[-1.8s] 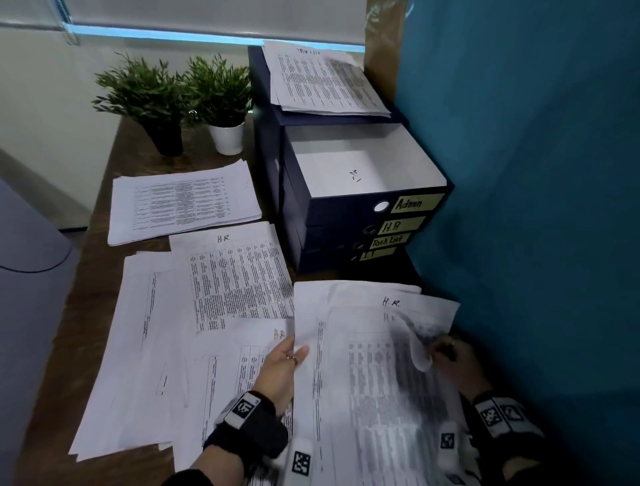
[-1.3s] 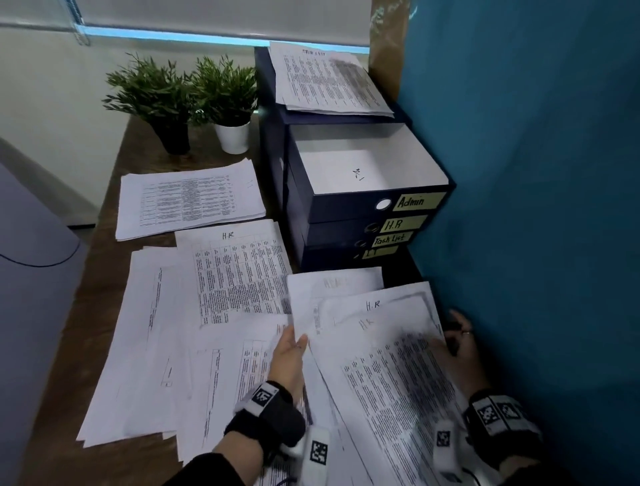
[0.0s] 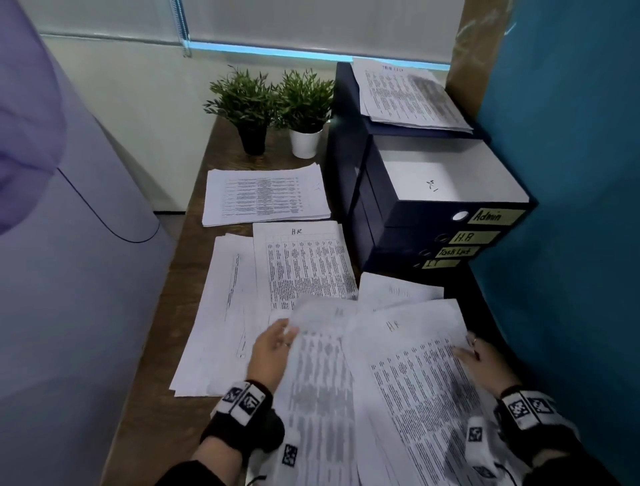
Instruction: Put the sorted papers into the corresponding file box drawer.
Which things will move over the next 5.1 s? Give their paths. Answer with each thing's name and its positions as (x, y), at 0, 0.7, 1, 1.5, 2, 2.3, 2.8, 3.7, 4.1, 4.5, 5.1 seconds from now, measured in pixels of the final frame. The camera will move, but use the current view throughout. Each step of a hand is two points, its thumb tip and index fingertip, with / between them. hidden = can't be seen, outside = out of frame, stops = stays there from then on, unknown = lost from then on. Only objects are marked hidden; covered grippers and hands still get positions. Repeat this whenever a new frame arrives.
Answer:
stack of printed papers marked HR: (390, 396) (301, 334) (337, 365) (359, 369) (357, 369) (362, 370) (295, 282) (334, 162) (353, 215) (350, 239) (419, 347)
loose pile of mixed printed papers: (245, 306) (245, 306) (245, 306) (245, 306) (245, 306) (245, 306) (245, 306) (247, 287) (215, 284) stops
left hand: (297, 330)/(299, 324) (220, 247)/(235, 240) (258, 277)/(273, 284) (281, 294)/(288, 287) (247, 269)/(251, 269) (245, 250)/(242, 243) (223, 230)/(227, 228) (223, 245)/(229, 245) (232, 203)/(210, 185) (294, 236)/(285, 220) (304, 286)/(303, 292)
right hand: (456, 348)/(462, 338) (342, 271)/(347, 263) (373, 326)/(369, 318) (392, 341)/(389, 334) (391, 341)/(406, 324) (391, 328)/(397, 321) (337, 238)/(344, 227) (402, 148)/(407, 161) (420, 192)/(417, 195) (383, 256)/(400, 229) (448, 339)/(447, 329)

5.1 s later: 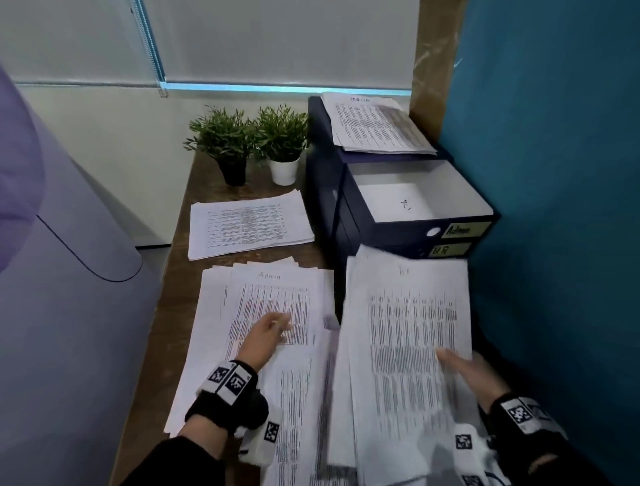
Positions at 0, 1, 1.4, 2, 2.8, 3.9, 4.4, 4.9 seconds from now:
stack of printed papers marked HR: (410, 361) (372, 370) (445, 404) (447, 368) stops
stack of printed papers marked Admin: hidden (326, 401) (326, 401) (326, 401) (324, 381) (312, 426) (321, 408) (317, 403)
loose pile of mixed printed papers: (260, 331) (248, 314) (255, 320) (243, 308) (243, 308) (243, 308) (269, 306) (258, 297)
left hand: (293, 312)/(293, 317) (230, 355)/(222, 348) (230, 356)/(226, 351) (268, 346)/(263, 325) (276, 349)/(278, 338) (255, 404)/(253, 391) (238, 321)/(230, 309) (245, 340)/(240, 338)
right hand: (436, 350)/(434, 340) (408, 355)/(404, 349) (492, 375)/(492, 347) (376, 393)/(364, 366) (366, 370)/(379, 338) (346, 391)/(353, 368) (356, 385)/(360, 379) (352, 390)/(356, 382)

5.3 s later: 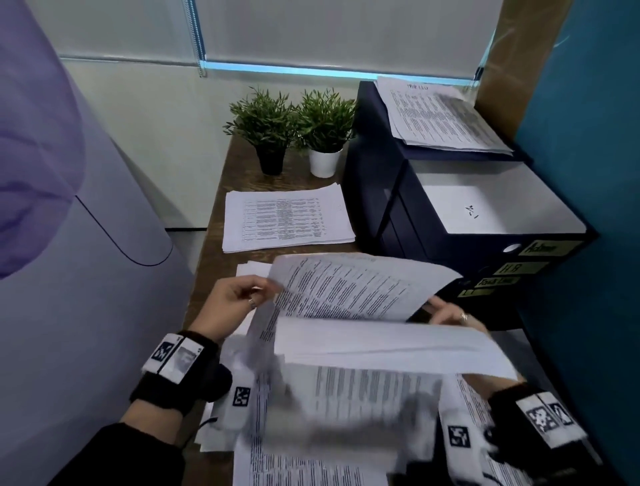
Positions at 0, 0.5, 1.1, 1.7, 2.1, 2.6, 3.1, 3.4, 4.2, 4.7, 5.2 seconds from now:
stack of printed papers marked Admin: (360, 381) (429, 222) (376, 398) (358, 416) (361, 404) (358, 398) (359, 393) (360, 391) (359, 392) (367, 383) (307, 269)
loose pile of mixed printed papers: (250, 331) (280, 313) (292, 305) (304, 305) (296, 301) (292, 302) (288, 299) (294, 298) (294, 299) (243, 345) (243, 345)
left hand: (264, 298)/(279, 293) (273, 317)/(267, 303) (287, 335)/(288, 330) (280, 301)/(280, 303) (299, 336)/(314, 334) (263, 315)/(245, 287) (287, 313)/(286, 307) (283, 315)/(273, 301) (231, 301)/(242, 274) (168, 241)/(174, 180) (256, 253)/(216, 174)
right hand: (422, 340)/(429, 335) (490, 220)/(511, 203) (410, 369)/(407, 363) (387, 387)/(385, 373) (390, 385)/(391, 374) (387, 377)/(406, 378) (387, 377)/(397, 379) (386, 377)/(399, 377) (386, 374)/(403, 378) (404, 326)/(401, 309) (369, 226)/(377, 209)

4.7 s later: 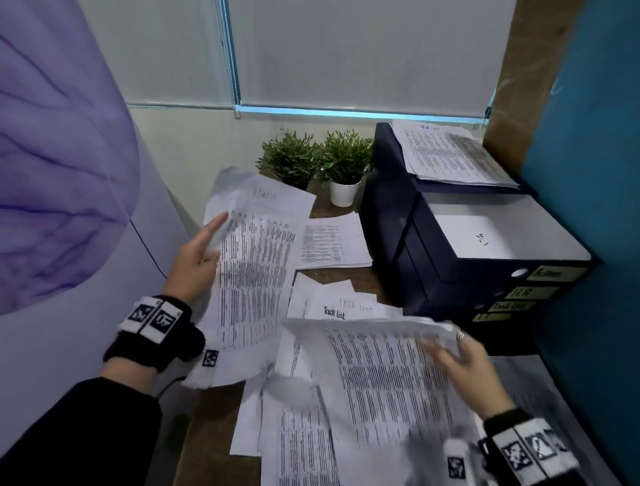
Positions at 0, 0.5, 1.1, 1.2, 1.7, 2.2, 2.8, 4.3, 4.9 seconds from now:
stack of printed papers marked Admin: (385, 391) (334, 281) (363, 320) (360, 343) (353, 389) (372, 339) (343, 285) (318, 293) (313, 291)
stack of printed papers marked IT: (298, 441) (298, 441) (298, 441) (298, 441) (298, 441) (298, 441) (298, 441) (330, 443) (342, 454)
loose pile of mixed printed papers: (315, 316) (315, 316) (315, 316) (315, 316) (296, 329) (277, 408) (277, 408) (294, 356) (309, 365)
left hand: (216, 259)/(227, 209) (294, 267)/(265, 205) (283, 288)/(295, 304) (263, 299)/(264, 309) (264, 318)/(271, 319) (210, 227)/(214, 220) (308, 287)/(296, 270) (289, 427)/(295, 420) (303, 420)/(302, 396)
right hand: (418, 338)/(416, 325) (387, 248)/(393, 235) (391, 318)/(394, 311) (392, 338)/(393, 330) (388, 383)/(390, 378) (403, 338)/(404, 322) (376, 301)/(415, 262) (314, 313)/(312, 309) (321, 305)/(316, 310)

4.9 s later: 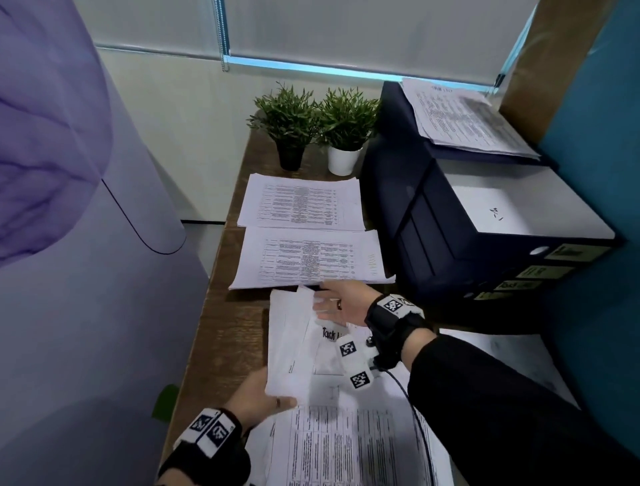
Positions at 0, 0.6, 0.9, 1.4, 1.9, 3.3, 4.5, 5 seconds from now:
stack of printed papers marked IT: (345, 441) outside outside outside outside (377, 458) (387, 445) (376, 436)
loose pile of mixed printed papers: (310, 346) (326, 344) (328, 340) (325, 348) (330, 347) (337, 343) (331, 341) (321, 342)
left hand: (300, 400)/(298, 375) (285, 412)/(290, 391) (286, 410)/(285, 386) (295, 386)/(276, 371) (331, 404)/(309, 352) (323, 345)/(323, 335) (304, 356)/(314, 346) (296, 337)/(284, 313)
right hand: (320, 280)/(314, 285) (399, 369)/(406, 367) (397, 390)/(396, 385) (399, 407)/(412, 396) (428, 404)/(428, 393) (400, 409)/(418, 383) (413, 395)/(430, 343) (407, 388)/(415, 386)

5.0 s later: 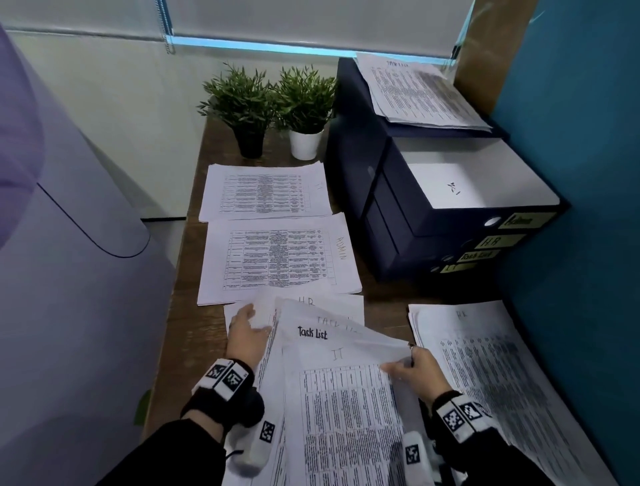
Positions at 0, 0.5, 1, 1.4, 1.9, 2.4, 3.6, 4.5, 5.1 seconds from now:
stack of printed papers marked IT: (348, 416) (349, 413) (356, 406) (336, 411) (338, 413) (340, 398) (338, 395) (295, 321) (322, 273)
loose pile of mixed printed papers: (295, 331) (296, 329) (290, 330) (309, 323) (329, 321) stops
left hand: (268, 329)/(254, 307) (276, 337)/(260, 309) (271, 335)/(270, 311) (269, 333)/(267, 334) (260, 322)/(264, 299) (156, 245)/(202, 198) (173, 241)/(205, 213) (198, 228)/(230, 232) (276, 266)/(212, 188)
right hand: (380, 365)/(387, 361) (381, 368)/(392, 370) (391, 352)/(406, 333) (366, 356)/(379, 347) (376, 350)/(384, 335) (401, 314)/(402, 313) (402, 313)/(411, 309) (382, 278)/(398, 288) (397, 234)/(428, 224)

